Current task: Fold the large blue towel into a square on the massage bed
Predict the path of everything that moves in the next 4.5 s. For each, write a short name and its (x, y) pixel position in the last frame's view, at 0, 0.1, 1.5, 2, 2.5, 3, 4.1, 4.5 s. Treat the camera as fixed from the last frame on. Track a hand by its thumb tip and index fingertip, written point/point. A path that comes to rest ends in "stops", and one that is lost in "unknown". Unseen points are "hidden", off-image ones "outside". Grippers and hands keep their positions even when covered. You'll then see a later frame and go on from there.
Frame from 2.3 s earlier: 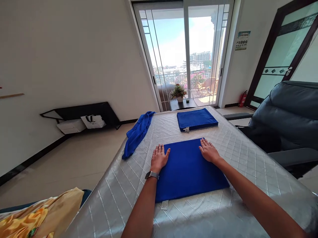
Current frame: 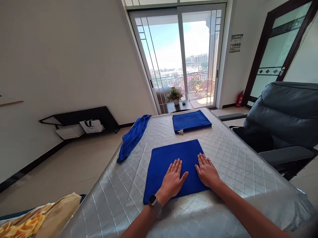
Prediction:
left hand: (186, 174)/(182, 162) (171, 180)/(167, 167) (160, 187)/(153, 174) (161, 183)/(152, 174) (186, 161)/(181, 153) (162, 165)/(155, 158) (184, 150)/(182, 143) (161, 154)/(155, 149)
right hand: (196, 166)/(198, 156) (196, 166)/(198, 156) (198, 178)/(201, 165) (192, 159)/(195, 150) (192, 158)/(195, 149) (192, 155)/(195, 147) (190, 147)/(192, 140) (190, 147)/(192, 141)

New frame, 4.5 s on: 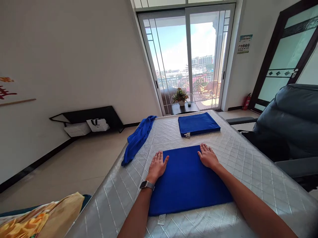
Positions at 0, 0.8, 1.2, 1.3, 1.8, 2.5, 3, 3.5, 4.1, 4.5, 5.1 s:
left hand: (168, 157)/(162, 152) (168, 156)/(161, 150) (204, 167)/(198, 156) (199, 167)/(193, 157) (168, 169)/(159, 161) (212, 174)/(206, 162) (169, 187)/(161, 174) (212, 188)/(206, 171) (167, 200)/(162, 182) (154, 219)/(158, 216) (154, 214)/(157, 213)
right hand: (199, 152)/(201, 145) (200, 157)/(202, 149) (200, 157)/(202, 149) (200, 157)/(203, 149) (202, 159)/(204, 151) (208, 172)/(207, 161) (207, 171)/(207, 160) (211, 186)/(210, 172) (209, 186)/(211, 171) (224, 200)/(219, 199) (230, 198)/(224, 199)

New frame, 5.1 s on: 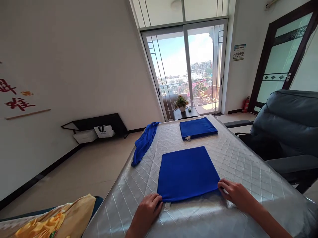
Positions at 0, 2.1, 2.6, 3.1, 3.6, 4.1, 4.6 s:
folded blue towel: (187, 172) hidden (212, 167) (211, 166) (195, 112) (196, 124) (196, 125)

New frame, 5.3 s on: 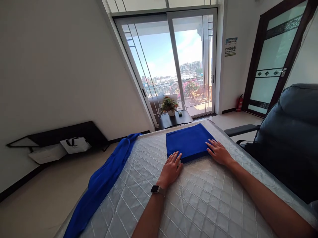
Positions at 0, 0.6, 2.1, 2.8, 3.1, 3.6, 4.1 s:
large blue towel: (103, 180) (103, 180) (98, 183) (115, 237) outside outside outside
left hand: (182, 162)/(183, 153) (186, 166)/(184, 155) (85, 205)/(90, 206) outside outside unknown
right hand: (208, 149)/(206, 142) (210, 149)/(208, 143) (212, 149)/(212, 145) (213, 149)/(213, 144) (213, 152)/(211, 149) outside outside

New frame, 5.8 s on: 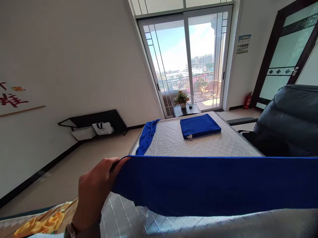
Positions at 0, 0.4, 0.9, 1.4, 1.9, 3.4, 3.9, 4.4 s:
large blue towel: (219, 186) (209, 197) (196, 179) (192, 173) stops
left hand: (126, 162)/(119, 161) (144, 162)/(137, 169) (153, 156)/(151, 161) (155, 175)/(153, 168) (156, 175)/(154, 166) (165, 163)/(164, 155) (152, 164)/(149, 157) (153, 163)/(150, 156)

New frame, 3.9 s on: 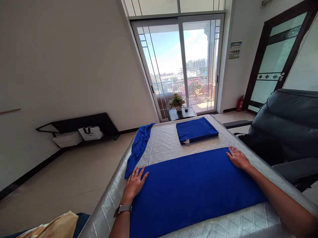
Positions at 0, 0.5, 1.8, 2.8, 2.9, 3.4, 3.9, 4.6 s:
large blue towel: (191, 187) (191, 187) (191, 187) (191, 187) (191, 187) (191, 187) (195, 183) (217, 183)
left hand: (147, 174)/(143, 166) (148, 173)/(144, 165) (155, 212)/(154, 195) unknown
right hand: (228, 153)/(229, 147) (182, 169)/(182, 159) (210, 183)/(211, 169) (219, 192)/(215, 175) (227, 186)/(225, 171) (235, 151)/(234, 148) (230, 146)/(230, 145) unknown

